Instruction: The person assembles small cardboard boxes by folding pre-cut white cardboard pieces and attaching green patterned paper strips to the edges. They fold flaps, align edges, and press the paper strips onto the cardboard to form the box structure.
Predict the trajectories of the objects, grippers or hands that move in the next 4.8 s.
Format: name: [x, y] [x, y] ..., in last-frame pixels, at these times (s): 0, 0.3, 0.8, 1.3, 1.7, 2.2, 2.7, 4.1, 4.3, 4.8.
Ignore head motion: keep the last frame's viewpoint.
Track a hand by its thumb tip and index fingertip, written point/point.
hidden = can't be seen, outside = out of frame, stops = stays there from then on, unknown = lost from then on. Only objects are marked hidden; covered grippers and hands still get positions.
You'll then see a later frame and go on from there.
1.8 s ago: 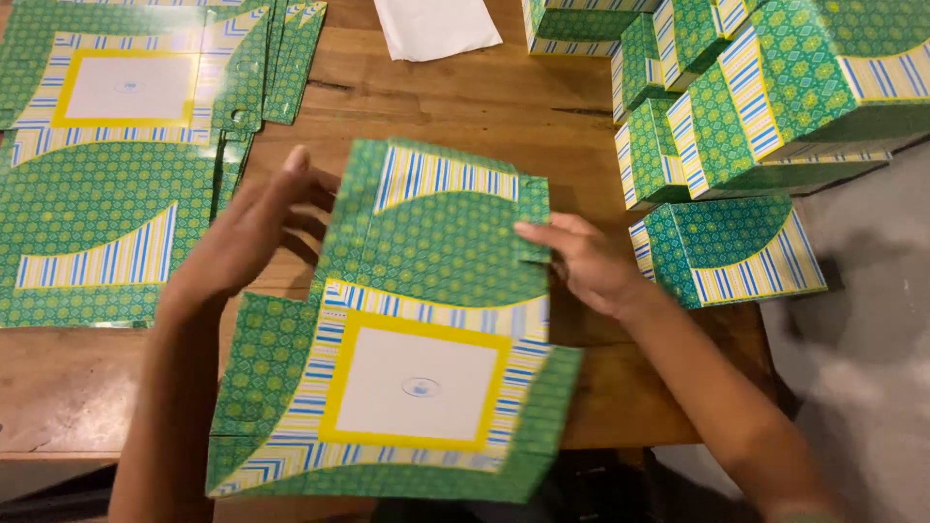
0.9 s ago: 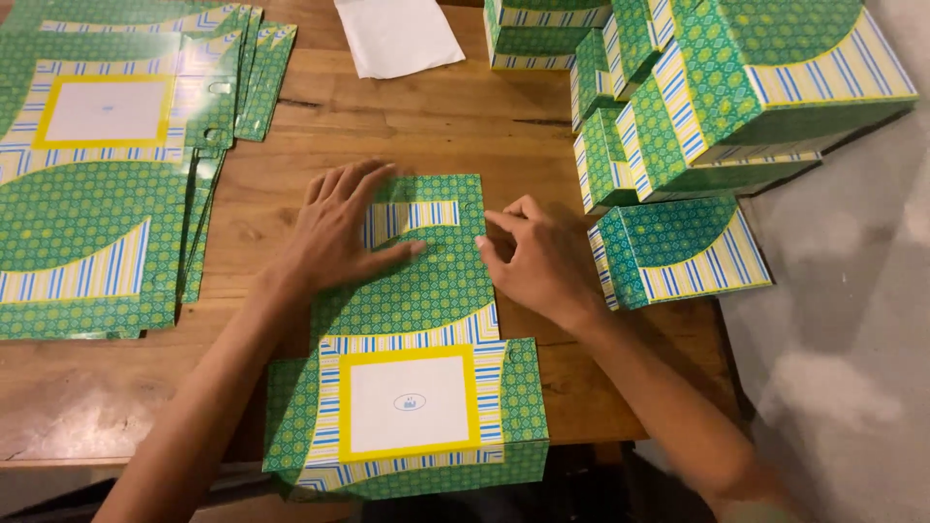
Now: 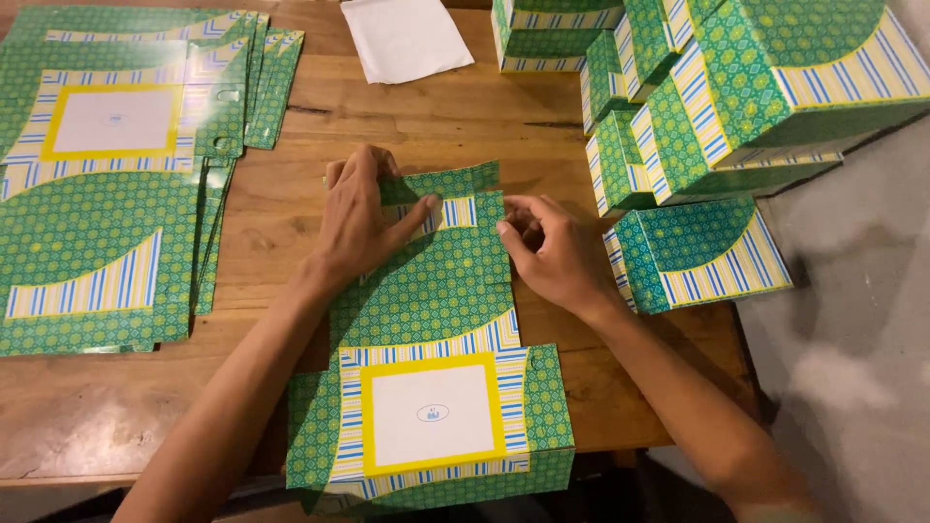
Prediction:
left hand: [431, 203]/[390, 177] [439, 223]/[432, 214] [462, 271]/[460, 210] [470, 297]/[468, 247] [465, 306]/[465, 252] [460, 307]/[461, 202] [462, 305]/[466, 232] [462, 302]/[465, 228] [462, 302]/[466, 227] [462, 302]/[457, 208]
right hand: [504, 225]/[506, 212] [498, 226]/[499, 246] [482, 251]/[473, 242] [491, 221]/[490, 199] [479, 251]/[482, 197] [471, 319]/[477, 196] [469, 256]/[476, 196] [466, 304]/[477, 199] [474, 266]/[474, 198] [477, 260]/[476, 195]

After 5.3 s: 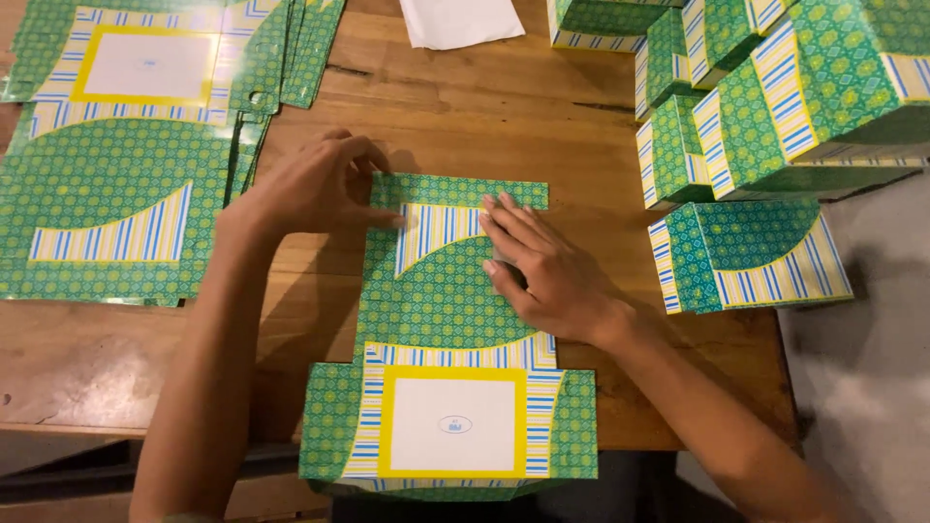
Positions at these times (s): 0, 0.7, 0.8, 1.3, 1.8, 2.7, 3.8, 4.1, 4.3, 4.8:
green patterned cardboard box blank: [455, 334] [480, 331] [484, 331] [494, 327] [503, 327] stops
left hand: [404, 232]/[383, 173] [422, 247]/[400, 175] [416, 230]/[399, 163] [429, 235]/[404, 171] [428, 238]/[409, 166] [448, 239]/[454, 170] [433, 239]/[431, 184] [432, 292]/[439, 188] [435, 299]/[440, 186] [433, 227]/[433, 177]
right hand: [488, 269]/[475, 221] [492, 262]/[488, 212] [495, 255]/[488, 209] [503, 252]/[503, 209] [502, 246]/[501, 208] [494, 254]/[484, 204] [476, 278]/[452, 232] stops

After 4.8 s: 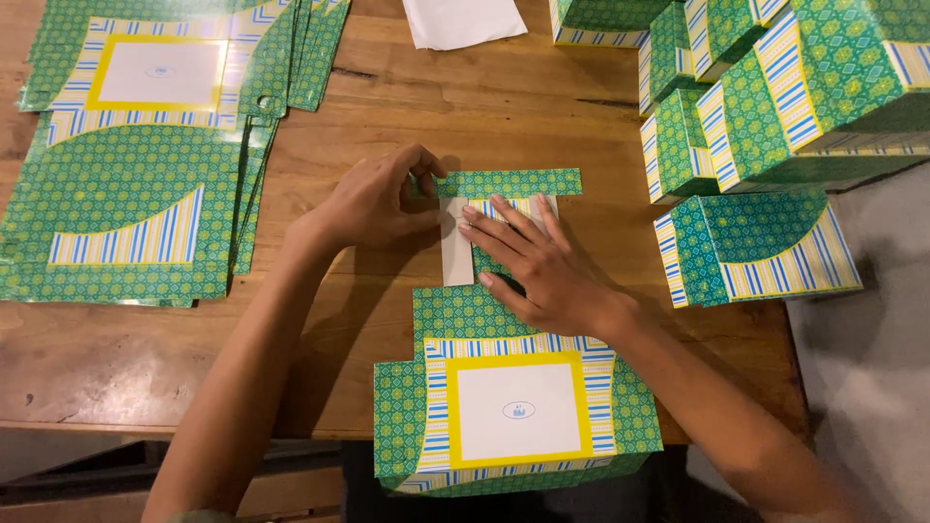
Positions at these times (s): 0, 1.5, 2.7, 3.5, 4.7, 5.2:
green patterned cardboard box blank: [513, 325] [510, 325] [512, 241] [555, 294] [519, 284] [481, 324]
left hand: [438, 225]/[438, 176] [433, 205]/[441, 177] [399, 145]/[393, 134] [499, 245]/[543, 182] [413, 224]/[403, 240] [427, 203]/[417, 199]
right hand: [481, 275]/[456, 231] [480, 276]/[459, 233] [590, 182]/[641, 115] [502, 301]/[533, 196] [615, 201]/[578, 198] [535, 219]/[536, 233]

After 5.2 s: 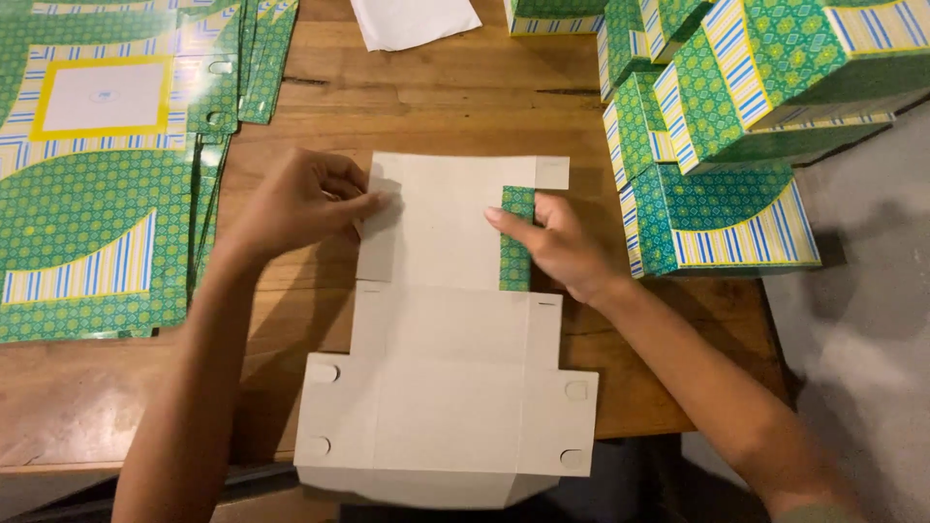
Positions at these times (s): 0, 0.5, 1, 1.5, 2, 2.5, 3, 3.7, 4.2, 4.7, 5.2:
green patterned cardboard box blank: [450, 327] [456, 323] [419, 312] [422, 309] [436, 301] stops
left hand: [384, 209]/[375, 205] [416, 228]/[415, 190] [372, 193]/[353, 159] [465, 339]/[473, 201] [479, 311]/[469, 187] [469, 275]/[471, 191] stops
right hand: [497, 217]/[500, 230] [485, 212]/[498, 209] [500, 229]/[497, 207] [494, 298]/[500, 245] [504, 230]/[485, 202] [501, 224]/[509, 164] [485, 245]/[495, 158] [481, 300]/[493, 166] [480, 244]/[496, 166] [479, 231]/[497, 164] [482, 255]/[498, 167]

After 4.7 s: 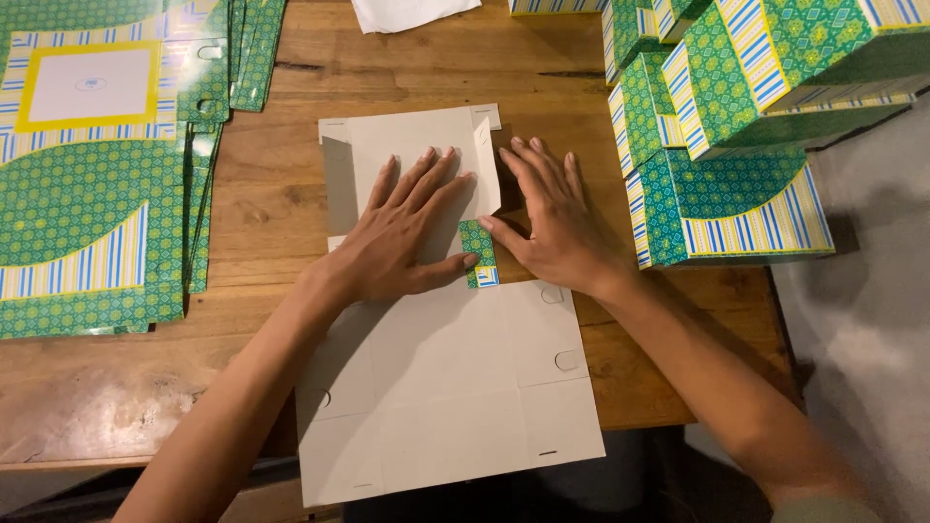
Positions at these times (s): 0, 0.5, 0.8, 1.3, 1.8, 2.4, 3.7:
green patterned cardboard box blank: [433, 293] [431, 295] [431, 294] [431, 295] [432, 296] [428, 294] [481, 271]
left hand: [469, 265]/[472, 178] [472, 267]/[475, 179] [471, 268]/[476, 180] [471, 268]/[474, 179] [461, 267]/[461, 181] [356, 282]/[330, 233] [403, 215]/[403, 174]
right hand: [482, 221]/[500, 152] [485, 245]/[501, 154] [483, 280]/[499, 166] [481, 259]/[500, 173] [479, 244]/[501, 170] [476, 291]/[407, 263] [460, 268]/[441, 237]

